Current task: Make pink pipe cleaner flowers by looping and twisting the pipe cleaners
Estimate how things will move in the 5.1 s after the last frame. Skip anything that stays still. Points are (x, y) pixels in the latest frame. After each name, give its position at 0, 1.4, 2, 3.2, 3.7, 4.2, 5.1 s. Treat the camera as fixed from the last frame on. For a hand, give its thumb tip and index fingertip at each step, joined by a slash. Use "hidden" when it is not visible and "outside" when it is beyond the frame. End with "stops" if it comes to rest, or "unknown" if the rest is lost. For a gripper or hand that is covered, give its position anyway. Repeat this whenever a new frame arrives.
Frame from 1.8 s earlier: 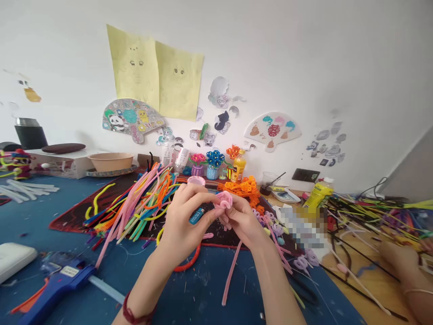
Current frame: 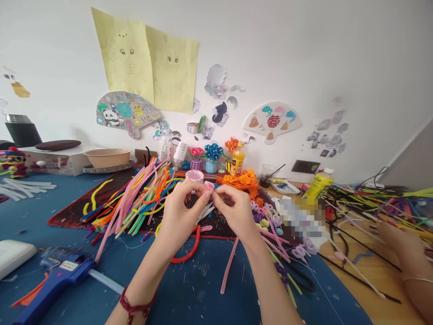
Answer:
pink pipe cleaner flower: (209, 188) (214, 189) (205, 186) (212, 194) stops
left hand: (208, 193)/(207, 195) (212, 196)/(210, 195) (207, 194)/(203, 185) (210, 196)/(211, 190) (205, 194)/(210, 189) (213, 201)/(212, 196) (209, 198)/(210, 194)
right hand: (212, 195)/(212, 203) (217, 191)/(210, 195) (216, 191)/(211, 177) (209, 199)/(211, 190) stops

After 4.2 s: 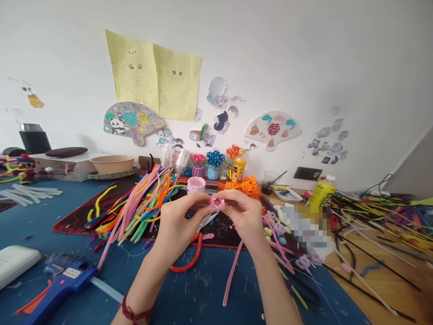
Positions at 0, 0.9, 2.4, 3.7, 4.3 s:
pink pipe cleaner flower: (217, 203) (215, 202) (213, 197) (215, 216) (214, 216)
left hand: (216, 209)/(214, 204) (212, 205)/(213, 202) (216, 204)/(212, 204) (214, 214)/(212, 225) (208, 217)/(207, 228)
right hand: (218, 204)/(215, 198) (214, 207)/(213, 197) (211, 201)/(209, 200) (218, 216)/(226, 230) (218, 217)/(224, 230)

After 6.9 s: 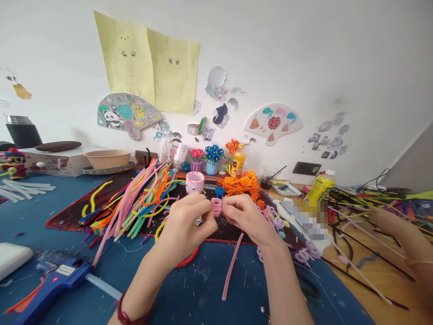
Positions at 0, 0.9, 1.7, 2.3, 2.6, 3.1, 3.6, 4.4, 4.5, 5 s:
pink pipe cleaner flower: (216, 207) (209, 194) (214, 212) (210, 207) (210, 201) (209, 201) (211, 198) (212, 204) (212, 206) (213, 224)
left hand: (208, 210)/(204, 226) (203, 201)/(199, 213) (208, 214)/(206, 226) (201, 211)/(201, 220) (200, 204)/(198, 217) (202, 204)/(199, 218) (207, 201)/(209, 204) (213, 209)/(203, 224) (213, 209)/(205, 224) (209, 225)/(202, 238)
right hand: (221, 210)/(234, 220) (210, 202)/(209, 210) (218, 212)/(230, 223) (215, 209)/(221, 220) (214, 210)/(218, 221) (212, 214)/(223, 225) (217, 204)/(223, 220) (217, 207)/(220, 215) (217, 208)/(220, 217) (219, 227)/(223, 232)

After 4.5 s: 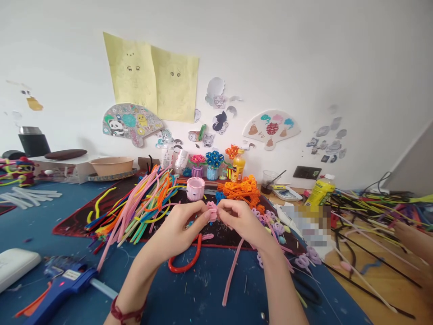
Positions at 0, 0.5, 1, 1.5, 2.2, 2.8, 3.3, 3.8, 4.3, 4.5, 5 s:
pink pipe cleaner flower: (212, 211) (213, 229) (213, 218) (214, 211) (217, 213) (217, 220) (214, 215) (210, 217) stops
left hand: (213, 214)/(206, 229) (210, 229)/(202, 242) (217, 218)/(214, 222) (217, 210)/(215, 218) (218, 210)/(218, 216) (220, 215)/(218, 223) (218, 210)/(215, 223) (216, 216)/(212, 226) (214, 215)/(211, 224) stops
right hand: (217, 213)/(220, 222) (220, 232)/(223, 237) (218, 220)/(223, 227) (218, 214)/(221, 222) (220, 216)/(223, 224) (222, 221)/(224, 229) (216, 218)/(217, 224) (213, 218)/(213, 227) (213, 216)/(213, 226) stops

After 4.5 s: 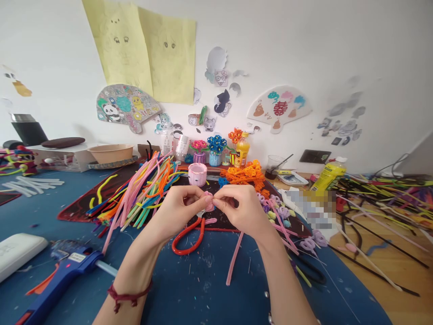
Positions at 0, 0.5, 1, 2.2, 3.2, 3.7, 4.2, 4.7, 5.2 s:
pink pipe cleaner flower: (209, 201) (209, 202) (211, 194) (212, 201) (216, 189) (215, 189) (215, 193) stops
left hand: (215, 198)/(212, 209) (215, 199)/(210, 209) (213, 191)/(210, 204) (208, 204)/(208, 213) (210, 193)/(207, 203) (214, 196)/(214, 201) (214, 198)/(216, 205) (208, 197)/(209, 210) (212, 199)/(207, 217)
right hand: (214, 200)/(212, 210) (214, 200)/(214, 212) (216, 195)/(215, 203) (216, 200)/(217, 210) (219, 194)/(221, 204) (218, 192)/(218, 202) (220, 194)/(221, 204) (218, 195)/(218, 205) (215, 201)/(224, 211)

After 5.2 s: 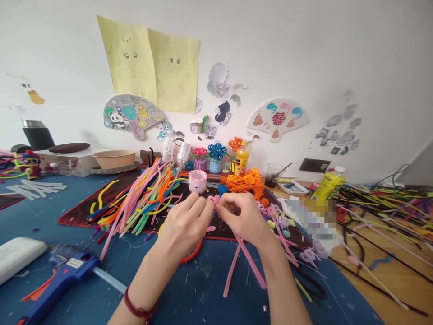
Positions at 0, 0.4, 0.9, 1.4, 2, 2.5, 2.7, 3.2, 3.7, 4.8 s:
pink pipe cleaner flower: (214, 200) (216, 198) (213, 200) (215, 211) (215, 202) (218, 195) (223, 192) (225, 194) (219, 194) (221, 198)
left hand: (211, 206)/(206, 224) (207, 198)/(209, 201) (211, 205)/(212, 209) (208, 216)/(211, 224) (211, 207)/(205, 222) (214, 205)/(215, 206) (211, 199)/(210, 186) (226, 200)/(222, 188) (213, 194)/(213, 187) (218, 199)/(219, 193)
right hand: (214, 208)/(223, 219) (219, 200)/(225, 212) (214, 203)/(214, 210) (217, 213)/(221, 222) (213, 211)/(222, 220) (218, 197)/(218, 208) (223, 192)/(221, 204) (218, 195)/(214, 197) (219, 192)/(213, 191) (219, 203)/(214, 200)

